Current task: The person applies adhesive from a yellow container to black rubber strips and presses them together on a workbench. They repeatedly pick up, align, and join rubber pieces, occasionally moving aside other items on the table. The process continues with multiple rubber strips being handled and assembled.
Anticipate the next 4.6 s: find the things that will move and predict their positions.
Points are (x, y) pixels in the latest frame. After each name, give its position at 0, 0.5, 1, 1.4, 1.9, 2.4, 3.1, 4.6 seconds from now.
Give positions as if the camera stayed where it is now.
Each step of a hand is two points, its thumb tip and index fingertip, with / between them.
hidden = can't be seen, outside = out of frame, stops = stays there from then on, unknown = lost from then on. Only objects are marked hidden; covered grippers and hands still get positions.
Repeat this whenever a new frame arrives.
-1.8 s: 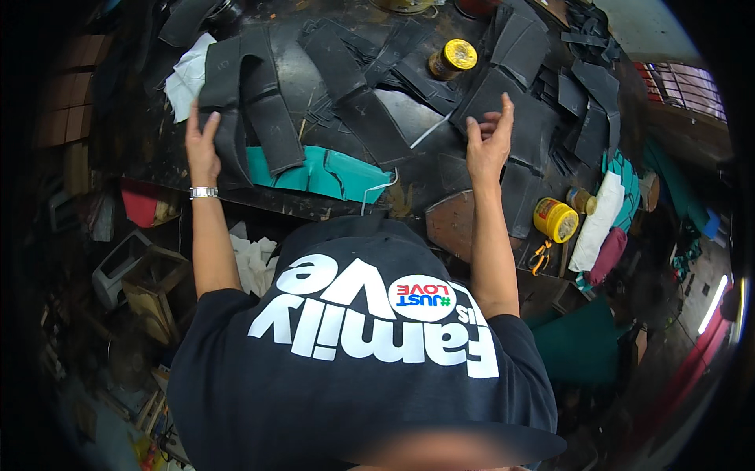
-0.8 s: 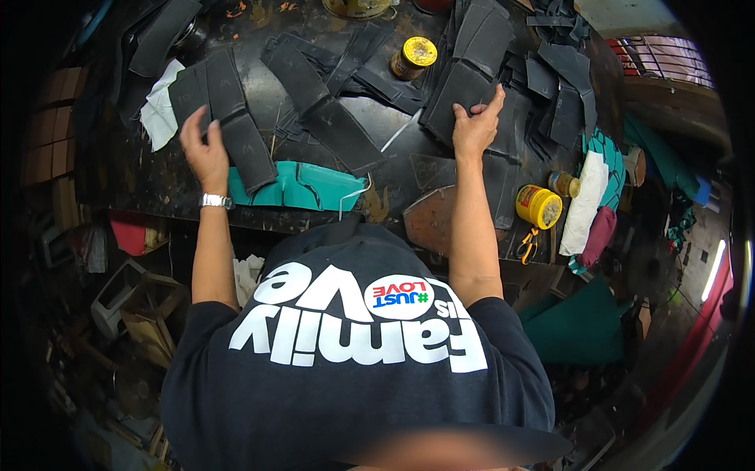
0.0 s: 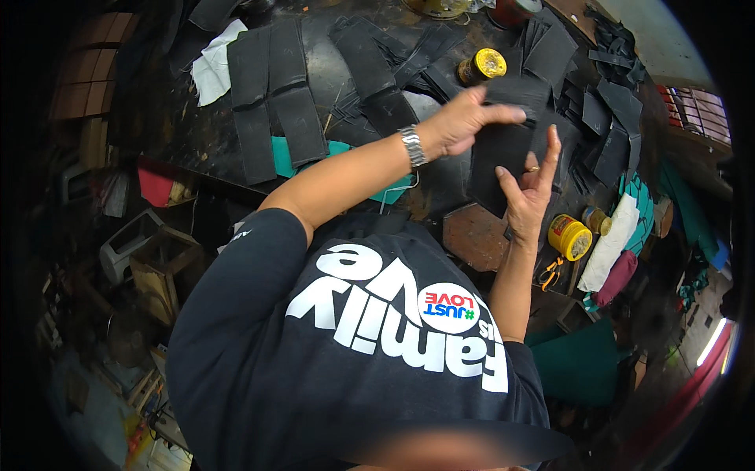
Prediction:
black rubber strip: (507, 124) (380, 92) (385, 90) (398, 92) (422, 93) (479, 175) (469, 169) (501, 222)
black rubber strip: (540, 135) (495, 119) stops
left hand: (516, 113)/(521, 99) (363, 51)/(359, 46) (366, 47)/(366, 45) (374, 59)/(390, 57) (386, 64)/(417, 64) (429, 105)/(451, 112) (451, 139)/(472, 152) (448, 169)/(449, 175)
right hand: (495, 170)/(543, 124) (422, 143)/(444, 101) (495, 151)/(527, 123) (499, 153)/(528, 125) (494, 146)/(534, 126) (525, 236)/(549, 177) (485, 233)/(522, 185) (526, 270)/(544, 227)

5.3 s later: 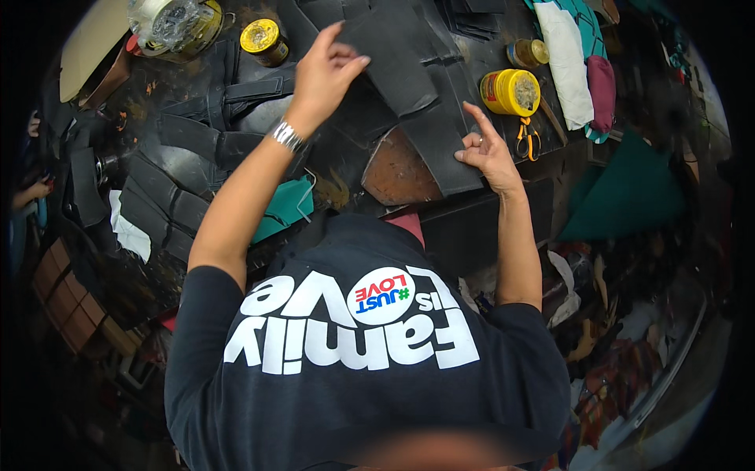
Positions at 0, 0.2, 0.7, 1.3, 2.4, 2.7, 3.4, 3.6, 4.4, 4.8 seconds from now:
black rubber strip: (419, 108) (433, 77) (425, 69) (425, 69) hidden hidden hidden hidden hidden hidden
black rubber strip: (327, 62) (327, 62) (327, 62) (321, 108) (424, 85) (426, 84) (426, 84) (426, 84) hidden hidden
black rubber strip: hidden hidden (328, 2) (328, 2) (322, 22) (329, 26) (316, 43) (323, 56) (436, 101) (452, 146)
left hand: (364, 62)/(346, 35) (389, 19)/outside (278, 133)/(276, 114) (299, 110)/(324, 101) (346, 57)/(328, 27) (343, 69)/(317, 42) (343, 72)/(340, 60) (326, 43)/(337, 35) (368, 48)/(363, 24) (452, 134)/(469, 112)
right hand: (460, 160)/(462, 107) (460, 132)/(475, 89) (383, 107)/(385, 61) (358, 135)/(350, 72) (449, 130)/(464, 96) (464, 118)/(474, 81) (352, 69)/(383, 20) (382, 103)/(406, 45) (449, 157)/(474, 122) (499, 185)/(526, 85)

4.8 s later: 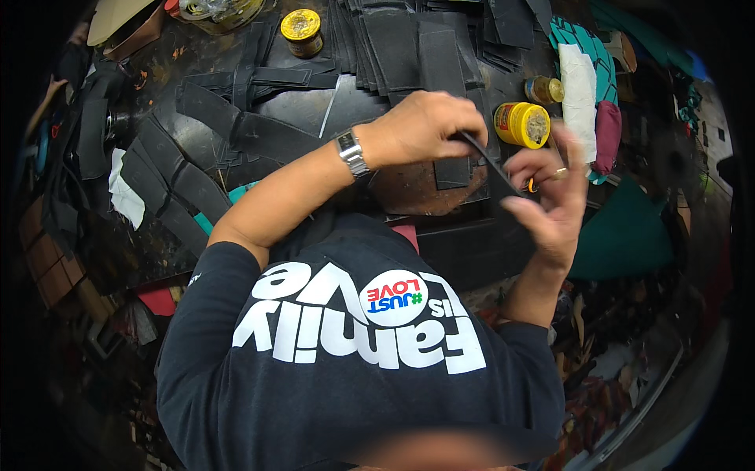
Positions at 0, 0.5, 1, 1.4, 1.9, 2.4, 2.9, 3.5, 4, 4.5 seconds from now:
black rubber strip: (486, 159) (443, 107) (435, 61) (435, 61) (435, 61) hidden hidden hidden hidden hidden
black rubber strip: hidden (389, 25) (394, 24) (382, 21) (382, 82) (420, 95) (444, 99) (424, 84) stops
black rubber strip: hidden hidden hidden hidden hidden hidden (392, 20) (388, 15) (313, 63) (241, 118)
left hand: (466, 153)/(486, 136) (414, 81)/(410, 61) (396, 62)/(367, 29) (391, 74)/(381, 55) (369, 57)/(372, 47) (402, 78)/(398, 62) (426, 157)/(442, 137) (391, 81)/(378, 56) (283, 64)/(288, 41) (223, 111)/(178, 111)
right hand: (507, 206)/(545, 119) (440, 140)/(475, 101) (451, 141)/(466, 99) (427, 98)/(464, 64) (426, 143)/(447, 98) (462, 160)/(484, 125) (462, 156)/(496, 123) (398, 65)/(424, 27) (342, 122)/(357, 60) (313, 111)/(314, 60)

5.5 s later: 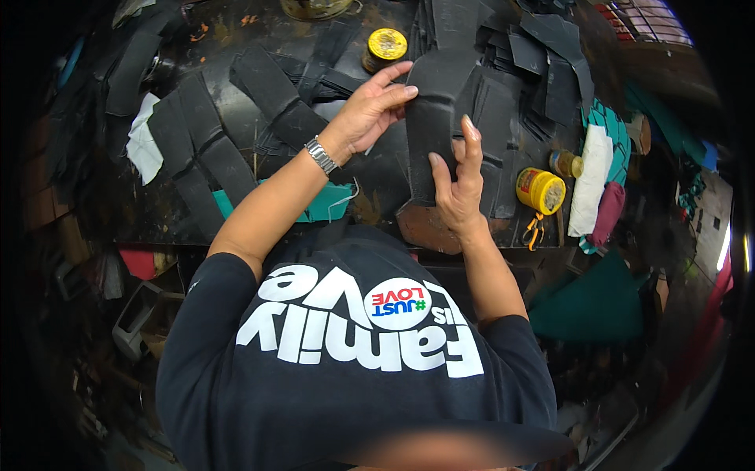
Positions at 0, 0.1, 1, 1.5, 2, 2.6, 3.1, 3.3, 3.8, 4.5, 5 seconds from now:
black rubber strip: (439, 104) (457, 129) (490, 146) (489, 151) (489, 151) (489, 151) (489, 151) hidden hidden hidden hidden
black rubber strip: (454, 26) (454, 26) (456, 53) (442, 92) (415, 138) (446, 150) (462, 153) (476, 153) (493, 160) stops
left hand: (409, 87)/(415, 71) (433, 104)/(435, 68) (450, 99)/(431, 65) (437, 134)/(440, 117) (408, 112)/(410, 100) (436, 121)/(436, 112) (445, 114)/(445, 104) (460, 116)/(453, 107) (478, 126)/(477, 91) (473, 128)/(473, 79) (478, 130)/(479, 90)
right hand: (429, 159)/(462, 120) (455, 175)/(490, 142) (466, 169)/(497, 136) (448, 166)/(483, 123) (436, 202)/(462, 154) (460, 211)/(490, 174) (469, 228)/(497, 185) (473, 228)/(503, 194) (473, 231)/(505, 204) (481, 211)/(512, 180) (473, 214)/(504, 186)

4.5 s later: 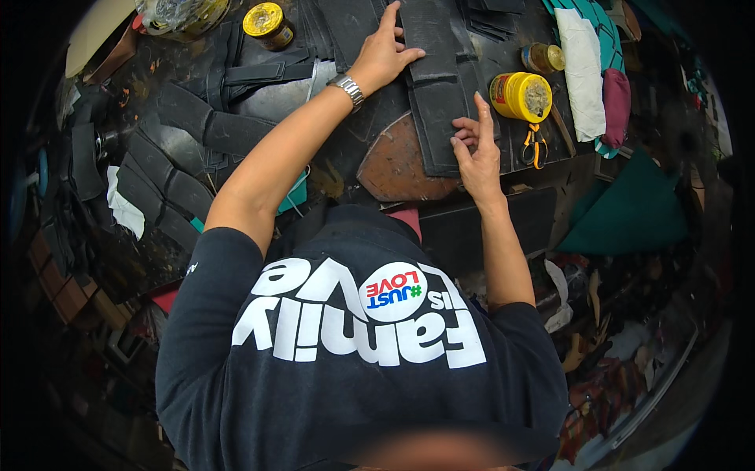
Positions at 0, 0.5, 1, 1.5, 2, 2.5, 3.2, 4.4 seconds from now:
black rubber strip: (434, 78) (434, 79) (346, 103) stops
black rubber strip: (352, 24) (352, 24) (352, 24) outside (330, 4) (286, 71) (179, 170) (167, 183)
black rubber strip: hidden hidden hidden hidden hidden hidden outside (277, 26)
left hand: (415, 55)/(391, 5) (417, 54)/(400, 13) (362, 51)/(355, 24) (350, 48)/(332, 29) (326, 20)/(343, 16) (309, 57)/(300, 30) (174, 154)/(156, 156) (218, 137)/(216, 115)
right hand: (456, 141)/(477, 95) (450, 147)/(470, 105) (418, 94)/(435, 51) (363, 53)/(372, 11) (386, 69)/(413, 23) (380, 127)/(394, 74) (237, 210)/(209, 174) (318, 52)/outside

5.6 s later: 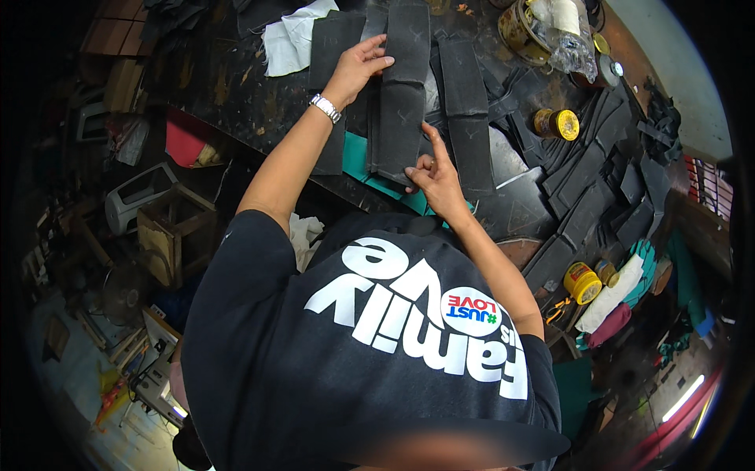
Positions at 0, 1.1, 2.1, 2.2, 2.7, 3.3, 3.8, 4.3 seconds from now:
black rubber strip: (599, 144) (596, 152) (329, 81) (329, 81) (329, 79) (334, 78) (396, 85) (401, 91)
black rubber strip: hidden hidden (590, 152) (590, 152) (592, 161) (593, 157) (613, 192) (480, 141)
left hand: (392, 60)/(385, 37) (491, 127)/(502, 112) (323, 82)/(307, 60) (318, 85)/(302, 63) (314, 82)/(304, 64) (324, 79)/(307, 62) (387, 83)/(367, 52) (456, 110)/(460, 87)
right hand: (408, 172)/(424, 124) (563, 181)/(598, 180) (378, 156)/(396, 92) (422, 153)/(452, 100) (561, 185)/(596, 184) (574, 178)/(608, 178) (619, 191)/(658, 205) (478, 181)/(514, 131)

